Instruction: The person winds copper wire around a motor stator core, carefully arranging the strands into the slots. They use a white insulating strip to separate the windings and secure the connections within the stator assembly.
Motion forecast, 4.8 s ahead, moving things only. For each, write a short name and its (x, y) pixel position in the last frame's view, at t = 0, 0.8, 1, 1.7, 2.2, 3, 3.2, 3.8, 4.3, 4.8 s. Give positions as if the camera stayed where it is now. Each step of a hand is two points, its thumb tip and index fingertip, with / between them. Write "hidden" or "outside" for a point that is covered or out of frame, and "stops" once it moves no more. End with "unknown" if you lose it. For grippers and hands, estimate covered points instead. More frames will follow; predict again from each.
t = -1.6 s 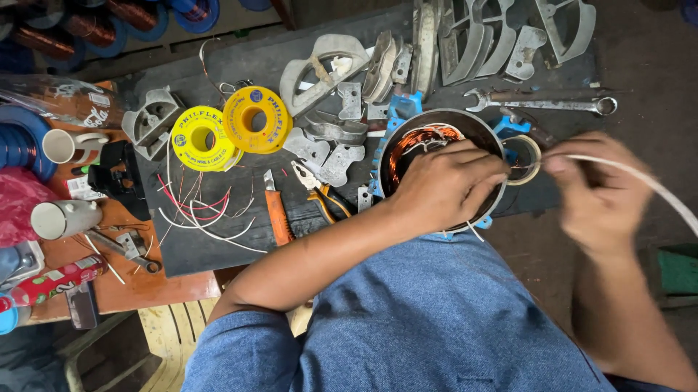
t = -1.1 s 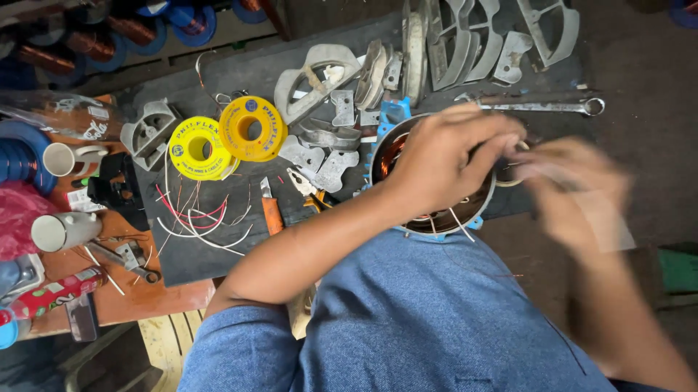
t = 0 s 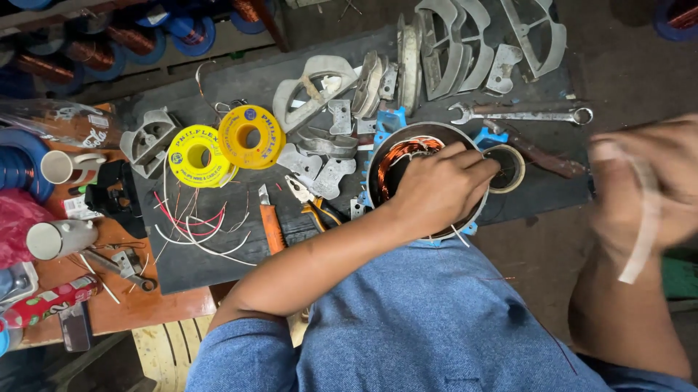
white insulating sleeve: (650, 201) (662, 127) (650, 131) (636, 138) (634, 132) (631, 136) (632, 137) (637, 153) (651, 149) (663, 144)
thin copper wire lead: (504, 171) (575, 145) (570, 144) (568, 145) (556, 158) (557, 165) (555, 165) (561, 167) (564, 175) (577, 153)
left hand: (488, 177)/(490, 170) (554, 153)/(561, 147) (554, 151)/(561, 147) (553, 152)/(564, 145) (548, 166)/(550, 156) (550, 171)/(548, 164) (548, 170)/(549, 164) (549, 165)/(552, 161) (551, 174)/(553, 171) (553, 159)/(562, 147)
right hand: (612, 156)/(614, 138) (613, 129)/(600, 128) (603, 130)/(589, 128) (589, 136)/(589, 132) (565, 145)/(576, 154) (595, 144)/(606, 154) (587, 147)/(601, 158) (591, 152)/(590, 151) (605, 192)/(596, 158) (641, 148)/(647, 136)

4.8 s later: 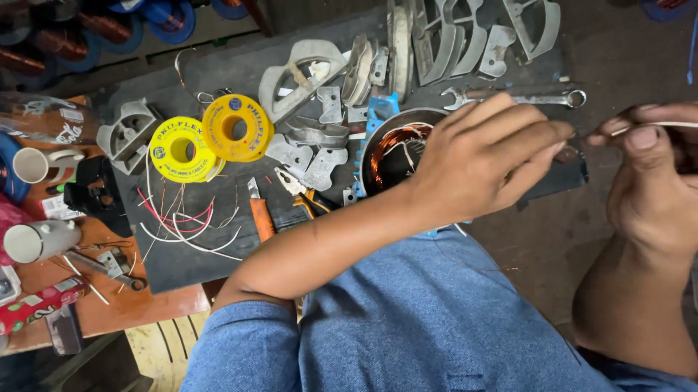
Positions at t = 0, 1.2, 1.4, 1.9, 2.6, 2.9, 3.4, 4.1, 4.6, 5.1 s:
white insulating sleeve: (665, 124) (649, 109) (647, 105) (643, 109) (638, 113) (638, 79) (621, 112) (598, 127) (548, 141) (520, 151)
thin copper wire lead: (583, 136) (574, 140) (575, 140) (576, 141) (573, 137) (565, 142) (535, 147) (501, 160) (476, 166) (464, 170)
left hand: (558, 142)/(567, 130) (563, 152)/(575, 88) (564, 152)/(576, 87) (564, 149)/(581, 86) (564, 146)/(582, 84) (563, 149)/(574, 95) (527, 159)/(528, 149) (492, 191)/(490, 156) (463, 179)/(479, 135) (455, 179)/(476, 128)
right hand: (643, 128)/(648, 117) (610, 109)/(614, 103) (608, 111)/(614, 103) (612, 118)/(615, 105) (600, 120)/(605, 109) (580, 134)/(605, 129) (547, 138)/(564, 144) (506, 152)/(515, 154) (482, 161)/(488, 161) (470, 166)/(473, 164)

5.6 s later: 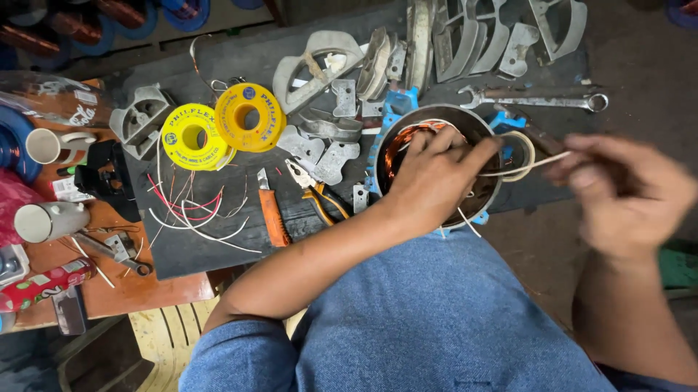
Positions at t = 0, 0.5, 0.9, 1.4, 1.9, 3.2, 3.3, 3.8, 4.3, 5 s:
white insulating sleeve: (523, 168) (502, 146) (498, 149) (503, 170) (502, 174) (497, 151) (496, 156) stops
thin copper wire lead: (571, 152) (530, 133) (526, 129) (562, 162) (551, 168) (534, 131) (532, 134) (532, 141) (537, 142) (525, 152)
left hand: (463, 175)/(496, 142) (493, 163)/(496, 152) (484, 173)/(484, 159) (418, 167)/(470, 156) (427, 164)/(472, 157) (470, 158)/(462, 163) (464, 169)/(465, 169) (470, 169)/(456, 174) (474, 171)/(464, 172) (475, 144)/(498, 128)
right hand: (563, 166)/(563, 149) (554, 109)/(547, 112) (564, 85)/(559, 95) (628, 156)/(608, 151) (618, 167)/(600, 158) (591, 88)/(575, 105) (590, 89)/(574, 108) (589, 99)/(579, 107) (604, 107)/(594, 112) (562, 169)/(588, 102)

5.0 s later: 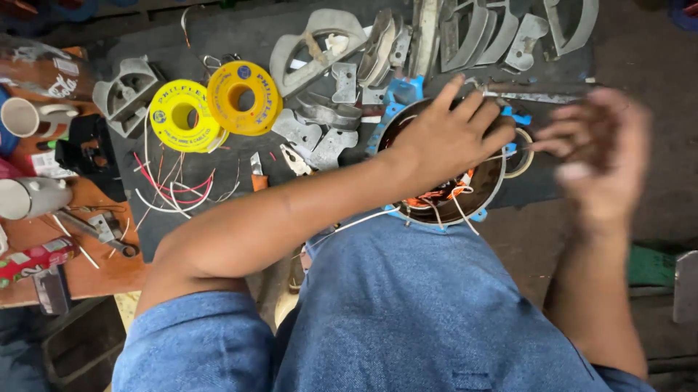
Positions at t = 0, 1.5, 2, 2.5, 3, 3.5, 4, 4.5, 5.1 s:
white insulating sleeve: (499, 157) (485, 164) (462, 167) (438, 189) (428, 192) (421, 192) (413, 190) (406, 194) (436, 167)
thin copper wire lead: (529, 150) (517, 166) (566, 299) (519, 262) hidden hidden hidden hidden hidden
right hand: (566, 170)/(598, 102) (498, 165)/(501, 159) (482, 167)/(468, 162) (453, 189)/(449, 174) (475, 189)/(448, 192) (482, 199)/(444, 198) (459, 212)/(428, 204) (412, 191)/(418, 194) (483, 174)/(477, 163)

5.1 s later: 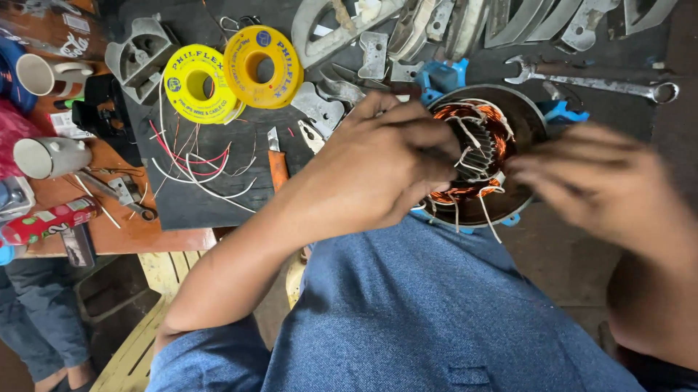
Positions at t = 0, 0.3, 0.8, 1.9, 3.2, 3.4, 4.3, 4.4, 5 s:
white insulating sleeve: (469, 181) hidden hidden hidden (457, 182) (469, 176) hidden hidden (474, 164)
left hand: (453, 186)/(446, 184) (480, 172)/(479, 169) (522, 152)/(515, 144) (501, 160)/(491, 157) (385, 178)/(413, 155) (425, 194)/(438, 180) (511, 132)/(534, 128) (508, 136)/(531, 129) (431, 170)/(456, 161)
right hand: (518, 182)/(513, 170) (503, 171)/(508, 172) (526, 152)/(537, 154) (513, 163)/(517, 156) (488, 189)/(489, 173) (497, 181)/(505, 180) (528, 149)/(545, 153) (525, 141)/(538, 148) (501, 164)/(504, 153)

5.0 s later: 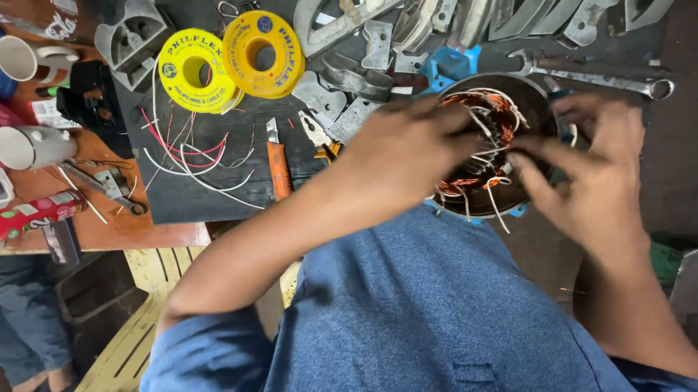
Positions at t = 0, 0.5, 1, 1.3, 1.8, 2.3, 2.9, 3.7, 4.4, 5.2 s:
white insulating sleeve: (489, 151) (459, 177) (459, 184) (454, 182) stops
thin copper wire lead: hidden hidden (524, 310) (522, 315) (527, 313) (530, 315) (534, 316) (525, 315) (518, 310) (539, 316)
left hand: (447, 156)/(472, 147) (427, 153)/(425, 159) (442, 160)/(436, 156) (440, 149)/(435, 152) (440, 149)/(439, 147) (440, 147)/(437, 149) (440, 147)/(434, 149) (438, 146)/(439, 145) (431, 154)/(438, 145) (437, 148)/(439, 146)
right hand: (513, 152)/(516, 141) (486, 204)/(476, 186) (477, 195)/(464, 180) (476, 195)/(463, 183) (476, 191)/(462, 185) (477, 190)/(461, 184) (477, 191)/(461, 185) (477, 187)/(459, 181) stops

